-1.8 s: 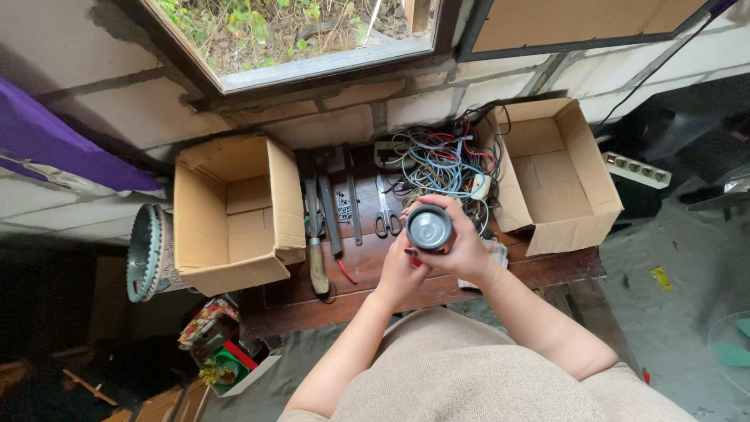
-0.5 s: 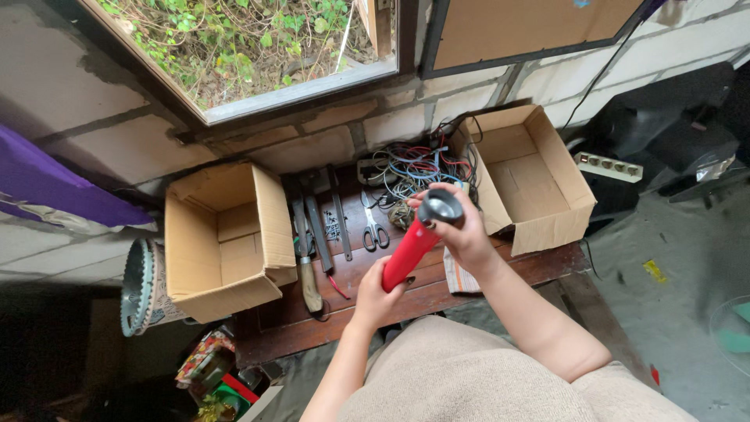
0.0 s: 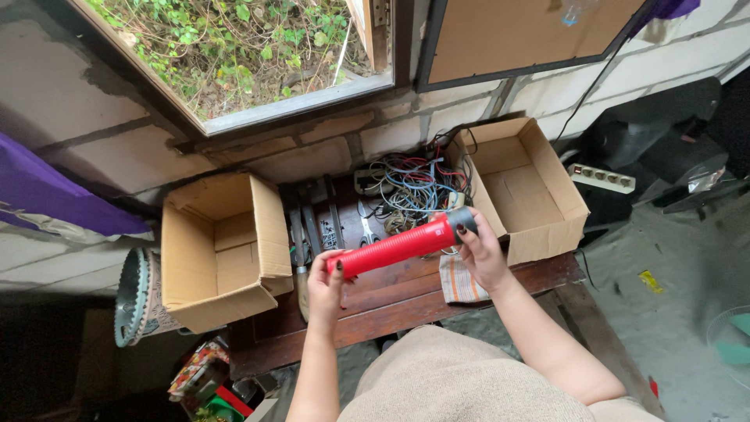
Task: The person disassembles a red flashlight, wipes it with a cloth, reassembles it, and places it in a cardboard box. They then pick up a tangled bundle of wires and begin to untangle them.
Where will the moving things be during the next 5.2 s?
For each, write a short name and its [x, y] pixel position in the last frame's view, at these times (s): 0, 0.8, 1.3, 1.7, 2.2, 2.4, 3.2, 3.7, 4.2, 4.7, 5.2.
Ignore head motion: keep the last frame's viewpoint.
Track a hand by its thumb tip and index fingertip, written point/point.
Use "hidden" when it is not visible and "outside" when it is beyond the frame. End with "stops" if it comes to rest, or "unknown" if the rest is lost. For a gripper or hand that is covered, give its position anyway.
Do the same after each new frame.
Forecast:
dark grey flashlight head: [463, 224] [458, 235] [463, 232] [462, 230] [461, 231] [463, 232] [465, 240] [466, 227] [460, 238] [465, 238] [466, 245]
left hand: [339, 262]/[341, 252] [323, 254]/[321, 236] [331, 254]/[331, 244] [331, 256]/[326, 241] [325, 258]/[321, 240] [325, 257]/[327, 242] [331, 254]/[337, 259] [333, 257]/[327, 237] [332, 264]/[325, 250] [343, 270]/[331, 253] [346, 269]/[333, 247]
right hand: [465, 230]/[455, 211] [458, 233]/[451, 221] [465, 228]/[453, 217] [464, 228]/[455, 211] [462, 236]/[455, 212] [465, 236]/[456, 212] [467, 233]/[455, 228] [467, 234]/[462, 205] [463, 256]/[459, 220] [460, 241]/[459, 215] [461, 248]/[456, 225]

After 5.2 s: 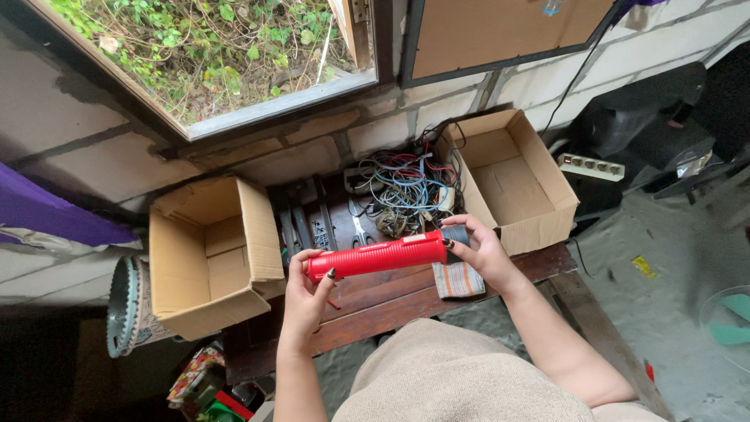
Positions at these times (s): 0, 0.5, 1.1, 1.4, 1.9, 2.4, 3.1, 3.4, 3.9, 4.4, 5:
red flashlight body: [377, 257] [378, 263] [380, 260] [382, 258] [387, 260] [386, 260] [386, 262] [385, 265] [383, 266] [369, 259] [357, 253]
dark grey flashlight head: [455, 243] [411, 237] [379, 238] [387, 234] [393, 240] [392, 246] [392, 248] [394, 250] [396, 250] [399, 242] [412, 235]
left hand: [335, 272]/[321, 250] [383, 274]/[369, 257] [403, 263]/[396, 244] [400, 262]/[391, 247] [404, 268]/[396, 247] [402, 269]/[393, 248] [401, 273]/[393, 250] [401, 279]/[394, 255] [400, 279]/[391, 258] [385, 278]/[378, 256] [383, 261]/[353, 240]
right hand: [449, 246]/[445, 223] [399, 253]/[408, 223] [372, 260]/[375, 229] [385, 252]/[374, 204] [396, 258]/[390, 224] [402, 272]/[371, 245] [407, 272]/[382, 251] [410, 269]/[380, 248] [400, 273]/[383, 243] [412, 259]/[387, 235] [410, 256]/[412, 217]

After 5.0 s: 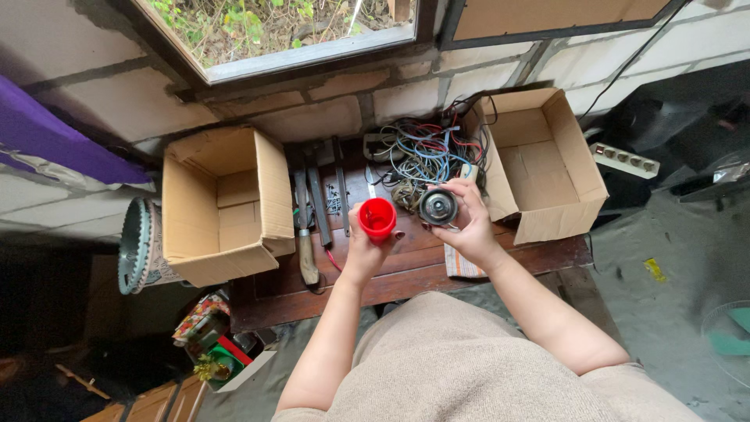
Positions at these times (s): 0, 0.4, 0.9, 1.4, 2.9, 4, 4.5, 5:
red flashlight body: [377, 219] [385, 222] [385, 226] [386, 229] [400, 223] [404, 227] [406, 233] [402, 242]
dark grey flashlight head: [438, 207] [438, 208] [438, 209] [443, 206] [436, 208] [435, 212] [438, 219] [449, 235]
left hand: [402, 231]/[375, 206] [401, 233]/[384, 206] [400, 230]/[383, 203] [397, 231]/[384, 204] [404, 239]/[397, 206] [407, 245]/[400, 210] [408, 250]/[405, 217] [413, 255]/[414, 223]
right hand: [432, 229]/[440, 189] [428, 227]/[443, 190] [428, 226]/[445, 189] [433, 225]/[451, 186] [448, 231]/[426, 188] [430, 236]/[415, 193] [425, 236]/[428, 197] [441, 223]/[449, 215]

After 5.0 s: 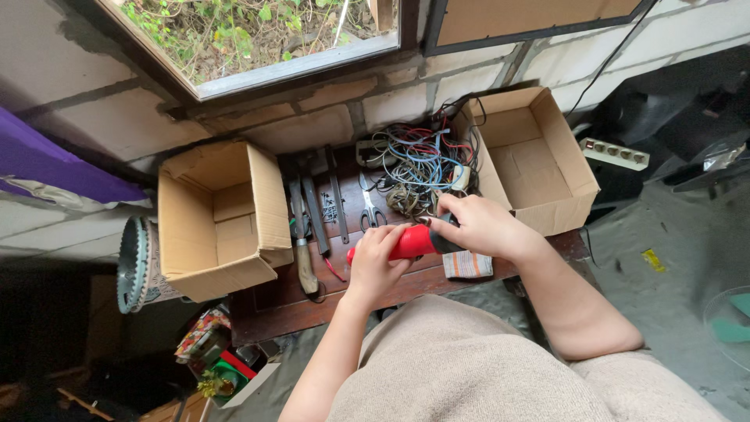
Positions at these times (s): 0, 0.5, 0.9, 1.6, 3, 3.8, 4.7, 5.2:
red flashlight body: [398, 245] [408, 241] [398, 237] [402, 240] [390, 238] [369, 243] [395, 247] [391, 257]
dark grey flashlight head: [444, 236] [437, 220] [429, 222] [437, 218] [403, 209] [355, 171] [382, 169] [375, 165]
striped cloth: [466, 264] [466, 264] [466, 264] [466, 264] [466, 264] [460, 243] [400, 161] [381, 195]
left hand: [410, 258]/[409, 226] [413, 257]/[405, 224] [405, 252]/[396, 220] [407, 256]/[398, 223] [400, 249]/[385, 223] [347, 220]/[378, 225] [384, 221]/[392, 212] [372, 221]/[383, 205]
right hand: [435, 225]/[444, 216] [430, 235]/[429, 211] [435, 241]/[412, 208] [432, 231]/[427, 198] [404, 214]/[399, 188] [463, 266]/[462, 249] [402, 191]/[408, 157] [385, 226]/[373, 195]

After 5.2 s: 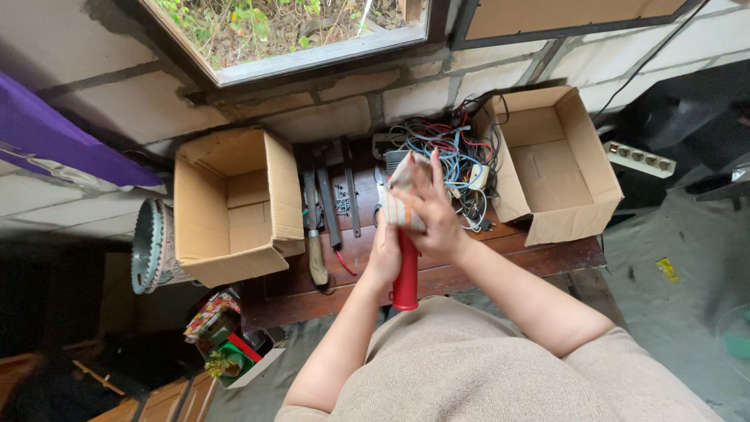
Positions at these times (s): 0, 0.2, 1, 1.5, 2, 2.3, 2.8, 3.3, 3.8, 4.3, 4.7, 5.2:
red flashlight body: [405, 256] [406, 250] [404, 250] [405, 244] [381, 214] [394, 224] [368, 207] [386, 209] [390, 203] [403, 226] [411, 243] [397, 216]
dark grey flashlight head: [395, 162] [391, 158] [379, 159] [394, 153] [363, 148] [375, 150] [347, 146] [371, 144] [378, 138] [393, 149] [397, 152] [384, 148]
striped cloth: [403, 193] [400, 184] [394, 184] [404, 198] [394, 220] [398, 214] [394, 253] [400, 232] [401, 235] [407, 219] [412, 179] [400, 228]
left hand: [389, 218]/[401, 203] [388, 215]/[402, 205] [379, 208]/[395, 189] [382, 209]/[394, 191] [362, 206]/[384, 195] [370, 209]/[392, 194] [348, 194]/[376, 196] [368, 197]/[399, 201] [372, 192]/[402, 196] [381, 199]/[405, 187] [393, 208]/[409, 198] [375, 205]/[400, 200]
right hand: [402, 225]/[393, 192] [396, 212]/[392, 175] [396, 216]/[386, 180] [399, 229]/[395, 192] [396, 248]/[385, 216] [409, 240]/[390, 209] [401, 285]/[380, 254] [403, 263]/[386, 232] [408, 263]/[391, 232] [413, 249]/[396, 219] [413, 208]/[406, 175] [412, 255]/[389, 226]

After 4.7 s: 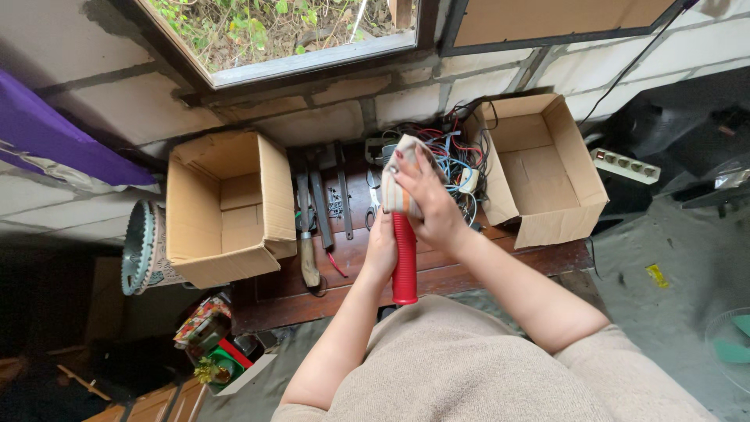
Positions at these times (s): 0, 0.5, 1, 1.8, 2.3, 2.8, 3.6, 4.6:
red flashlight body: [403, 244] [390, 218] [393, 235] [376, 207] [386, 213] [389, 227] [393, 238] [371, 208]
dark grey flashlight head: [389, 155] [377, 151] [379, 143] [358, 148] [376, 146] [381, 151] [377, 153] [345, 147]
striped cloth: [403, 179] [392, 228] [393, 199] [390, 237] [395, 237] [398, 223] [393, 202] [398, 256]
left hand: [385, 209]/[402, 200] [368, 207]/[393, 202] [371, 201]/[392, 188] [359, 197]/[387, 204] [364, 200]/[393, 200] [368, 205]/[384, 191] [370, 205]/[381, 187] [349, 194]/[367, 192]
right hand: [405, 209]/[398, 175] [404, 255]/[381, 226] [396, 229]/[384, 199] [394, 274]/[379, 239] [402, 268]/[383, 240] [406, 250]/[387, 226] [395, 233]/[386, 204] [409, 281]/[385, 260]

